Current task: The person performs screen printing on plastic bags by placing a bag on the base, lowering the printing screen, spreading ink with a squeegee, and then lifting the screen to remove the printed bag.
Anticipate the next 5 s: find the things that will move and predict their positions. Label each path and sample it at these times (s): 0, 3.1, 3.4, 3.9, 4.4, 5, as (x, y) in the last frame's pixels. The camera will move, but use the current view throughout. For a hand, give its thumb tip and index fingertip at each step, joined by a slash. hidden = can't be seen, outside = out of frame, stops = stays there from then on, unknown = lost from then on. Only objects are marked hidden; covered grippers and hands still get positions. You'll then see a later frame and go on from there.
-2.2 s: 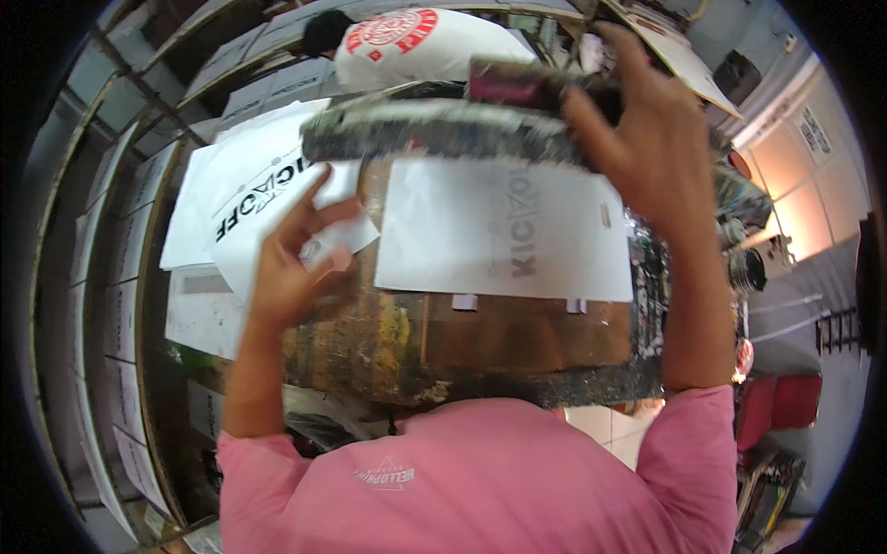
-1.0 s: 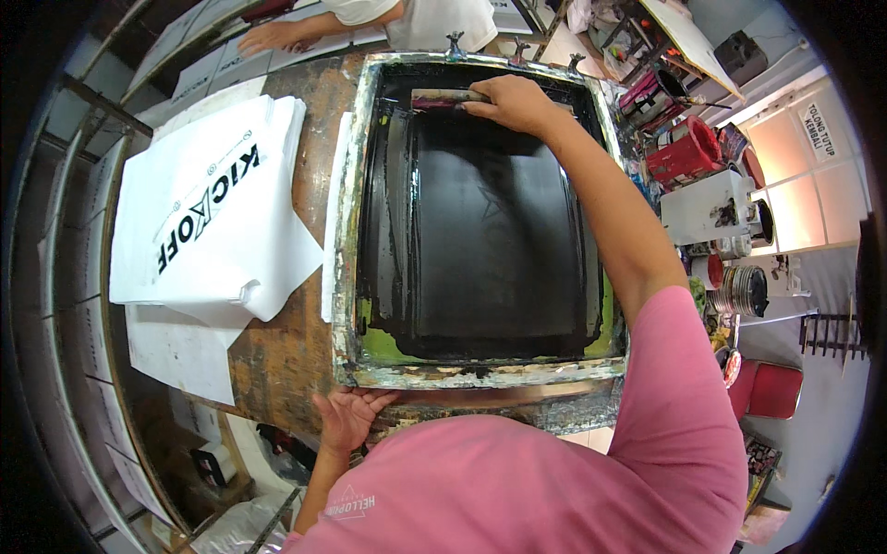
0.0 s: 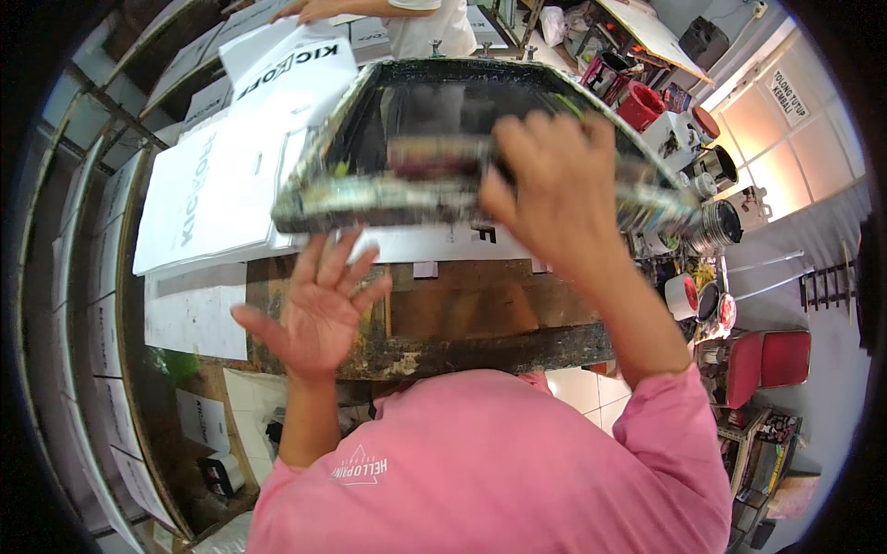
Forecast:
ink-stained screen printing frame: (478, 138) (424, 76) (452, 167) (469, 184) stops
wooden squeegee: (506, 158) hidden (484, 220) (473, 219) (462, 85) (494, 266)
left hand: (228, 303)/(319, 226) (507, 284)/(473, 212) (250, 298)/(335, 261) (307, 324)/(361, 319) (298, 342)/(354, 320) (294, 327)/(358, 309)
right hand: (488, 172)/(509, 150) outside/(526, 7) (482, 239)/(487, 193) (459, 240)/(458, 211) (442, 93)/(452, 86) (472, 273)/(492, 251)

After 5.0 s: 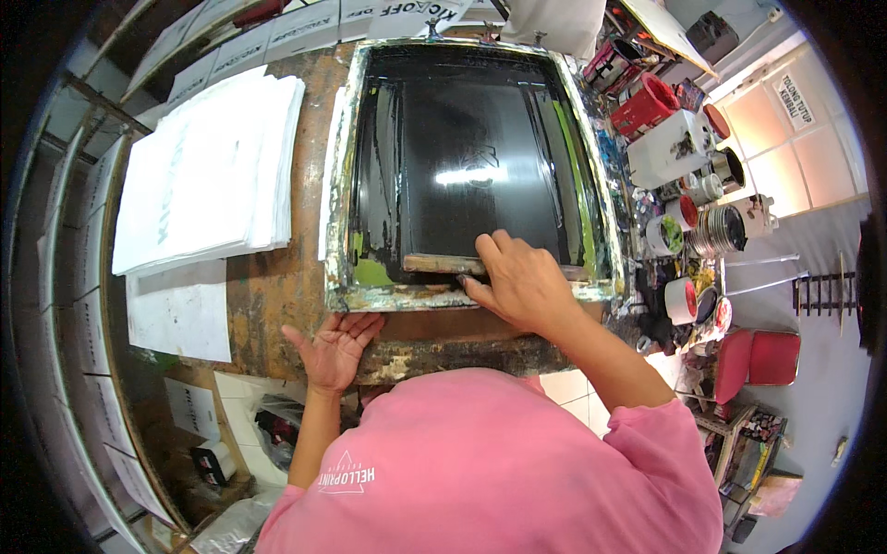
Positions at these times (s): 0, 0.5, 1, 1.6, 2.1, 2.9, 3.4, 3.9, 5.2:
ink-stained screen printing frame: (471, 173) (476, 115) outside (400, 6) (445, 48) (468, 174) (464, 166) (466, 169) outside
wooden squeegee: (492, 267) (516, 56) outside outside outside (467, 167) (464, 74) (489, 268) hidden
white KICKOFF plastic bag: (450, 182) (450, 182) (461, 161) (346, 211) (238, 189) (238, 189) (238, 189) (238, 189) hidden
white KICKOFF plastic bag: hidden hidden hidden (487, 119) (487, 119) hidden hidden hidden (438, 158)
left hand: (278, 328)/(345, 309) (354, 272)/(330, 192) (408, 231)/(370, 191) (204, 241)/(186, 205) (208, 190)/(194, 157) (307, 322)/(363, 318) (298, 342)/(359, 314) (298, 325)/(360, 302) (296, 202)/(273, 180)
right hand: (469, 274)/(490, 252) (525, 56)/(570, 62) outside outside (529, 4)/outside (452, 183)/(455, 160) (443, 79)/(451, 67) (470, 279)/(483, 255) outside

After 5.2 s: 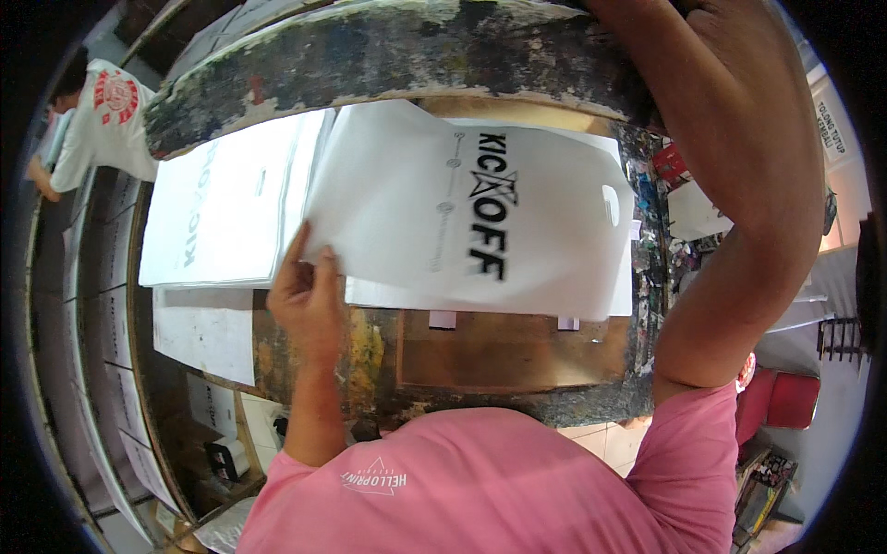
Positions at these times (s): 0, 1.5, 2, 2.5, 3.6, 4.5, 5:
ink-stained screen printing frame: (443, 55) (497, 216) (493, 219) (495, 220) (472, 78) (452, 132) (476, 241)
wooden squeegee: hidden (505, 203) (508, 113) (515, 333) hidden (558, 94) (522, 307)
white KICKOFF plastic bag: (471, 211) (251, 250) (251, 250) (251, 250) hidden hidden hidden
white KICKOFF plastic bag: hidden hidden hidden hidden (501, 211) (254, 236) (248, 242)
left hand: (321, 252)/(297, 225) (341, 360)/(387, 351) (327, 375)/(386, 352) (326, 362)/(387, 345) (401, 250)/(380, 222) (157, 254)/(137, 231) (297, 333)/(352, 303)
right hand: outside (492, 219)/(490, 192) (486, 122)/(492, 106) (494, 348)/(510, 322) outside/(634, 53) (590, 110)/(616, 40) (511, 324)/(526, 276)

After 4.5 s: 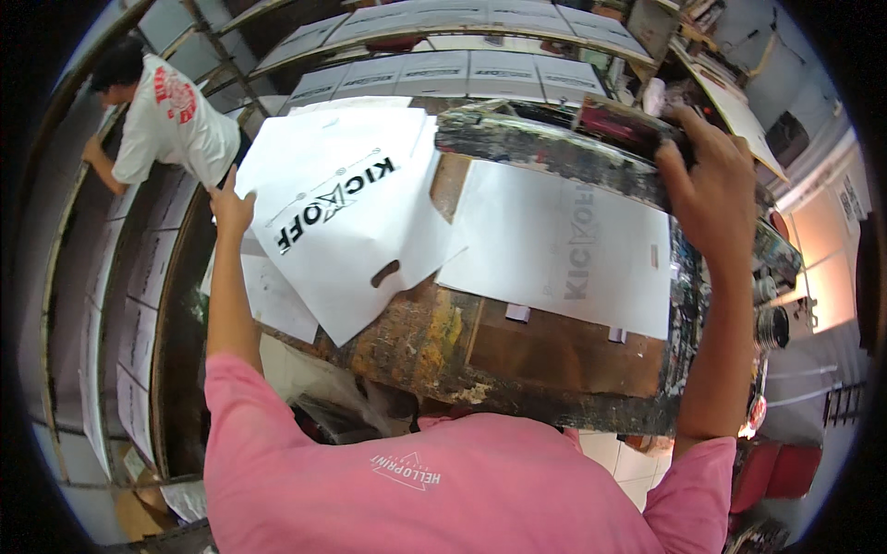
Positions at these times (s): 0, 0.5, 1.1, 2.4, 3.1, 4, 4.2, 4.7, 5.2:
ink-stained screen printing frame: (596, 145) (578, 232) (574, 243) (622, 221) (631, 141) (589, 127) (586, 143) (593, 154) (588, 181)
wooden squeegee: (651, 136) (598, 293) (579, 247) (637, 250) (662, 116) (649, 106) (646, 125) (644, 134) (638, 172)
white KICKOFF plastic bag: (557, 247) (557, 247) (557, 247) (557, 247) (579, 240) (352, 224) stops
left hand: (258, 193)/(244, 165) (418, 276)/(459, 273) (406, 319)/(446, 323) (370, 299)/(449, 259) (531, 280)/(498, 240) (254, 224)/(226, 213) (399, 399)/(391, 396) (446, 430)/(443, 423) (442, 348)/(480, 297)
right hand: (667, 144)/(679, 113) (588, 306)/(605, 269) (558, 253)/(569, 242) (615, 259)/(638, 246) (682, 109)/(698, 135) (678, 119)/(684, 111) (675, 130)/(686, 124) (660, 143)/(673, 138) (650, 184)/(673, 143)

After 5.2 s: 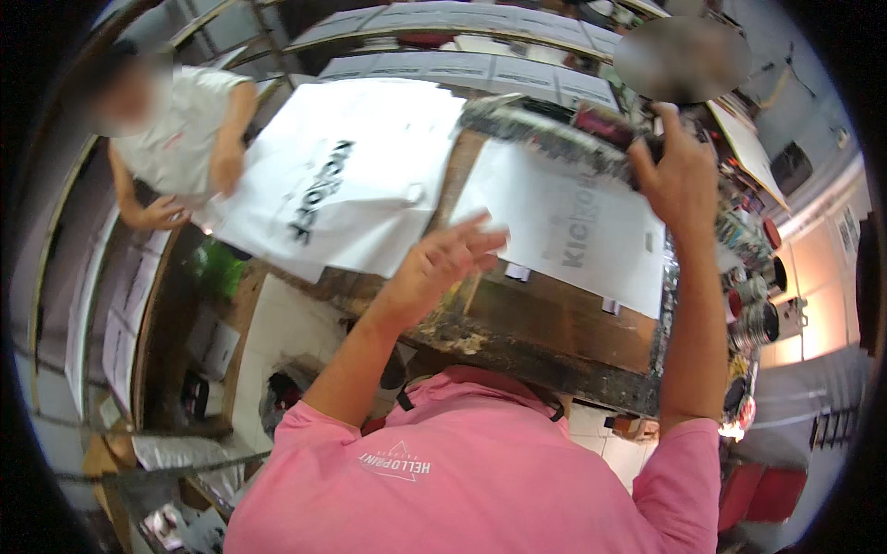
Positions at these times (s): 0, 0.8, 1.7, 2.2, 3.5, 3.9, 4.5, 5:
ink-stained screen printing frame: (589, 141) (574, 217) (583, 214) (606, 140) (597, 109) (586, 200) (576, 216) (578, 213)
wooden squeegee: (631, 136) (579, 224) (585, 260) (639, 125) (646, 82) (585, 268) (591, 173) (588, 189)
white KICKOFF plastic bag: (561, 229) (561, 229) (561, 229) (561, 229) (382, 205) (387, 178) stops
left hand: (455, 251)/(490, 229) (415, 284)/(460, 299) (404, 281)/(463, 288) (504, 227)/(510, 177) (293, 162)/(275, 137) (423, 231)/(480, 250) (424, 285)/(461, 298) (421, 287)/(466, 290)
right hand: (640, 143)/(661, 117) (562, 234)/(570, 212) (564, 263)/(581, 250) (637, 130)/(657, 122) (660, 78)/(668, 107) (574, 276)/(588, 256) (571, 175)/(581, 167) (573, 192)/(585, 186)

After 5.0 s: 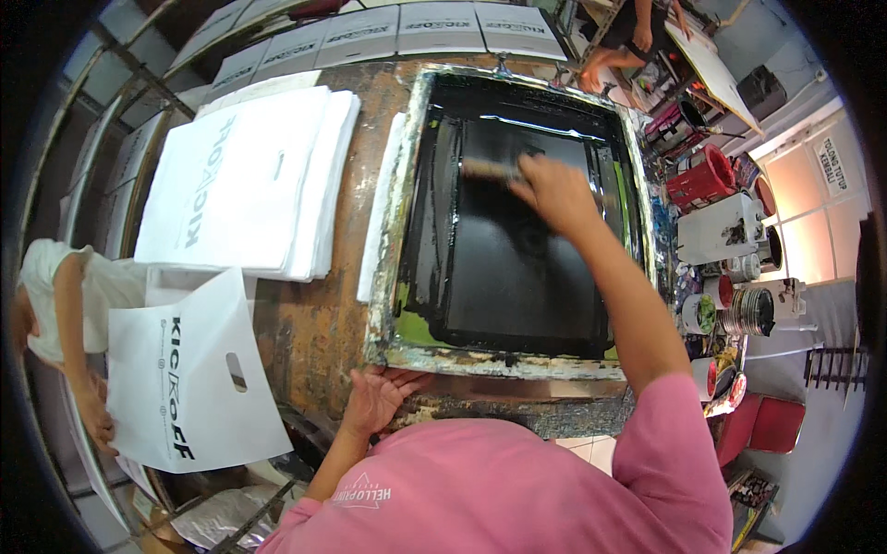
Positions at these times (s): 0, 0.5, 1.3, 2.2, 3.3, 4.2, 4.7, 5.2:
ink-stained screen printing frame: (524, 224) (527, 233) (550, 83) (545, 218) (515, 229) (566, 223) (563, 66) (500, 57)
wooden squeegee: (534, 179) (586, 259) hidden (582, 209) (531, 116) (626, 175) (642, 97) (648, 12)
white KICKOFF plastic bag: (533, 280) (533, 280) (527, 216) (250, 230) stops
white KICKOFF plastic bag: hidden hidden hidden (498, 335) (498, 335) (498, 335) (527, 228) (381, 243)
left hand: (347, 369)/(400, 347) (363, 372)/(399, 297) (394, 250)/(375, 218) (259, 332)/(308, 242) (299, 375)/(370, 352) (389, 347)/(399, 248) (457, 288)/(422, 242) (221, 286)/(203, 265)
right hand: (513, 188)/(529, 174) (577, 293)/(602, 254) (711, 45)/(711, 93) (573, 244)/(612, 187) (504, 117)/(517, 109) (624, 192)/(659, 166) (708, 36)/(725, 94) (729, 40)/(736, 82)

